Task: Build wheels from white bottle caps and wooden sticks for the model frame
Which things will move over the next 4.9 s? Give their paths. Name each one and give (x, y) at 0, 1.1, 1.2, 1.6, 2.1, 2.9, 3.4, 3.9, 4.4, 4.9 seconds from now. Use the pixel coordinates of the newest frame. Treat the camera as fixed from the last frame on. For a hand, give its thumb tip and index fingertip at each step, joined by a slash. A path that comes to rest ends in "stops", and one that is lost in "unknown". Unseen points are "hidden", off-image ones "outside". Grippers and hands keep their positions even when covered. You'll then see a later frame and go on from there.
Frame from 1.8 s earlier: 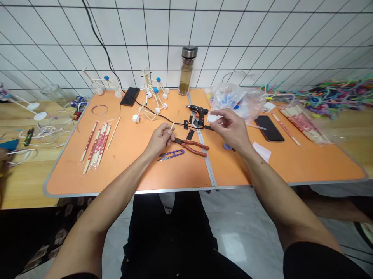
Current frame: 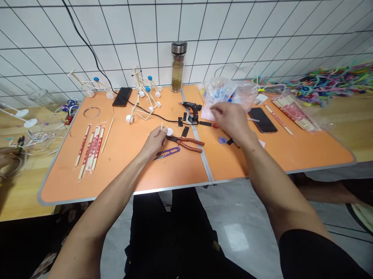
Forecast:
short wooden stick: (161, 127) (161, 126) (160, 126) (155, 124) (159, 126) (159, 128) (156, 126) (156, 126) (152, 121) (154, 120)
white bottle cap: (170, 132) (170, 130) (169, 130) (163, 127) (167, 129) (166, 128) (162, 128) (163, 125) (160, 120) (163, 121)
white bottle cap: hidden (209, 123) (191, 126) (170, 126) (171, 130) (172, 152) (172, 152) (196, 150) (165, 120) (167, 121)
left hand: (170, 126)/(169, 136) (169, 124)/(170, 134) (170, 123)/(170, 133) (164, 120)/(164, 130) (167, 122)/(168, 127) (173, 128)/(169, 134) (166, 124)/(166, 127) (167, 124)/(165, 124) (168, 120)/(165, 121) (171, 125)/(165, 123)
right hand: (212, 113)/(206, 114) (209, 123)/(204, 124) (193, 124)/(185, 120) (169, 130)/(163, 121) (166, 134)/(159, 126) (170, 131)/(168, 133) (188, 148)/(188, 150) (193, 149)/(190, 150) (163, 123)/(161, 119) (162, 125)/(163, 121)

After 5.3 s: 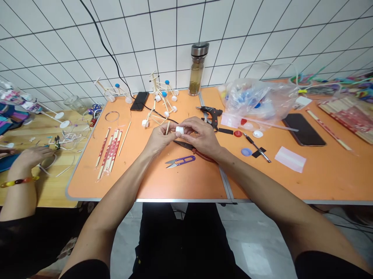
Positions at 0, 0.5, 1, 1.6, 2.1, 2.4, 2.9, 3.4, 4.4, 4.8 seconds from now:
short wooden stick: (167, 129) (167, 129) (168, 130) (168, 128) (170, 128) (168, 128) (169, 129) (169, 128) (175, 134) (174, 134)
white bottle cap: (182, 130) (182, 130) (183, 130) (179, 129) (183, 131) (183, 131) (183, 133) (190, 124) (183, 136) (182, 137)
left hand: (187, 135)/(179, 131) (185, 135)/(180, 131) (187, 135)/(181, 130) (181, 127)/(175, 133) (181, 124)/(176, 136) (183, 130)/(177, 136) (186, 134)/(179, 135) (184, 131)/(180, 132) (188, 133)/(180, 140) (190, 138)/(183, 138)
right hand: (178, 135)/(177, 129) (178, 134)/(176, 128) (178, 135)/(177, 128) (176, 138)/(175, 127) (177, 137)/(179, 131) (178, 137)/(179, 129) (177, 137)/(179, 132) (186, 127)/(184, 123) (180, 140)/(178, 136) (180, 140)/(177, 136)

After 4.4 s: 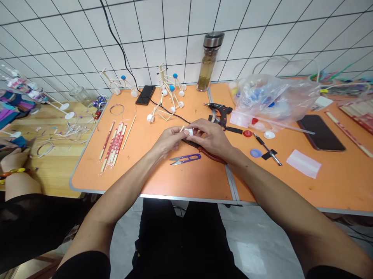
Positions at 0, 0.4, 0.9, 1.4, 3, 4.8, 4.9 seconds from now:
white bottle cap: (187, 133) (187, 133) (188, 132) (189, 129) (182, 125) stops
white bottle cap: (191, 133) (190, 133) (192, 132) (193, 129) (243, 141) stops
left hand: (196, 129)/(187, 136) (197, 135)/(190, 135) (198, 137)/(190, 132) (197, 134)/(191, 131) (190, 125)/(184, 127) stops
right hand: (186, 136)/(185, 132) (186, 136)/(184, 132) (186, 135)/(185, 131) (185, 134)/(188, 127) (290, 102)/(289, 106) unknown

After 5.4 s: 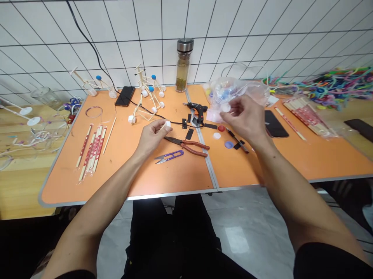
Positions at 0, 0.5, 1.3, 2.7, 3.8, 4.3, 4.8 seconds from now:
short wooden stick: (162, 127) (161, 129) (169, 127) (167, 128) hidden hidden hidden
white bottle cap: (217, 136) (217, 136) (217, 136) (217, 136) hidden hidden (170, 130)
white bottle cap: (225, 107) (174, 125) (176, 127) (174, 127) hidden hidden (230, 138)
left hand: (174, 125)/(170, 125) (175, 128)/(174, 124) (179, 129)/(176, 128) (178, 133)/(172, 126) (174, 128)/(168, 126) (172, 127)/(167, 124) (174, 131)/(168, 130)
right hand: (223, 114)/(228, 108) (171, 129)/(174, 128) (172, 132)/(172, 128) (171, 134)/(171, 120) (208, 129)/(205, 128) (223, 130)/(221, 128) (166, 133)/(163, 131)

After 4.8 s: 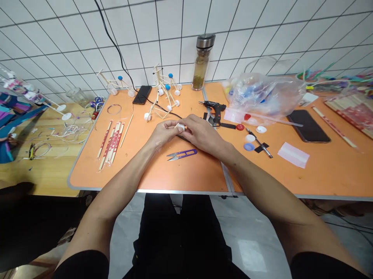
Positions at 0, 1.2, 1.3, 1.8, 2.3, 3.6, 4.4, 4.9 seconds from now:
short wooden stick: hidden (170, 127) (171, 127) (172, 152) stops
white bottle cap: (179, 126) (190, 120) (189, 121) (185, 130) (179, 134) stops
white bottle cap: (183, 127) (195, 120) (193, 121) (188, 130) (182, 134) stops
left hand: (188, 128)/(182, 127) (175, 127)/(170, 125) (175, 129)/(171, 127) (170, 148)/(171, 150) (187, 136)/(182, 130) stops
right hand: (179, 130)/(176, 128) (190, 124)/(188, 120) (190, 125)/(187, 121) (186, 134)/(184, 131) (179, 138)/(178, 137) (180, 136)/(177, 132) stops

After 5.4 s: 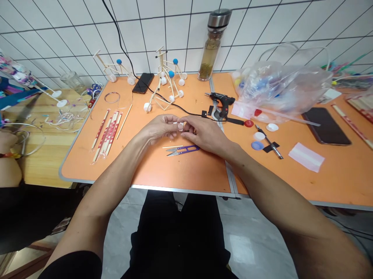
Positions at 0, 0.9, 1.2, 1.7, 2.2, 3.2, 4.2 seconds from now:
white bottle cap: (180, 126) (176, 119) (176, 117) (179, 125) (178, 120) (176, 109) (181, 111)
white bottle cap: (183, 126) hidden hidden hidden (179, 131) (175, 136) (175, 136)
purple thread snips: (184, 150) (183, 151) (183, 148) (186, 141) (209, 103) (192, 113) (191, 116)
left hand: (189, 127)/(182, 125) (182, 119)/(178, 116) (178, 117)/(180, 111) (184, 127)/(182, 122) (178, 136)/(180, 132) (174, 108)/(178, 101) (181, 107)/(181, 106)
right hand: (184, 133)/(180, 126) (187, 153)/(192, 152) (189, 149)/(193, 153) (191, 146)/(192, 145) (200, 110)/(207, 107) (187, 116)/(188, 119) (192, 119)/(191, 118)

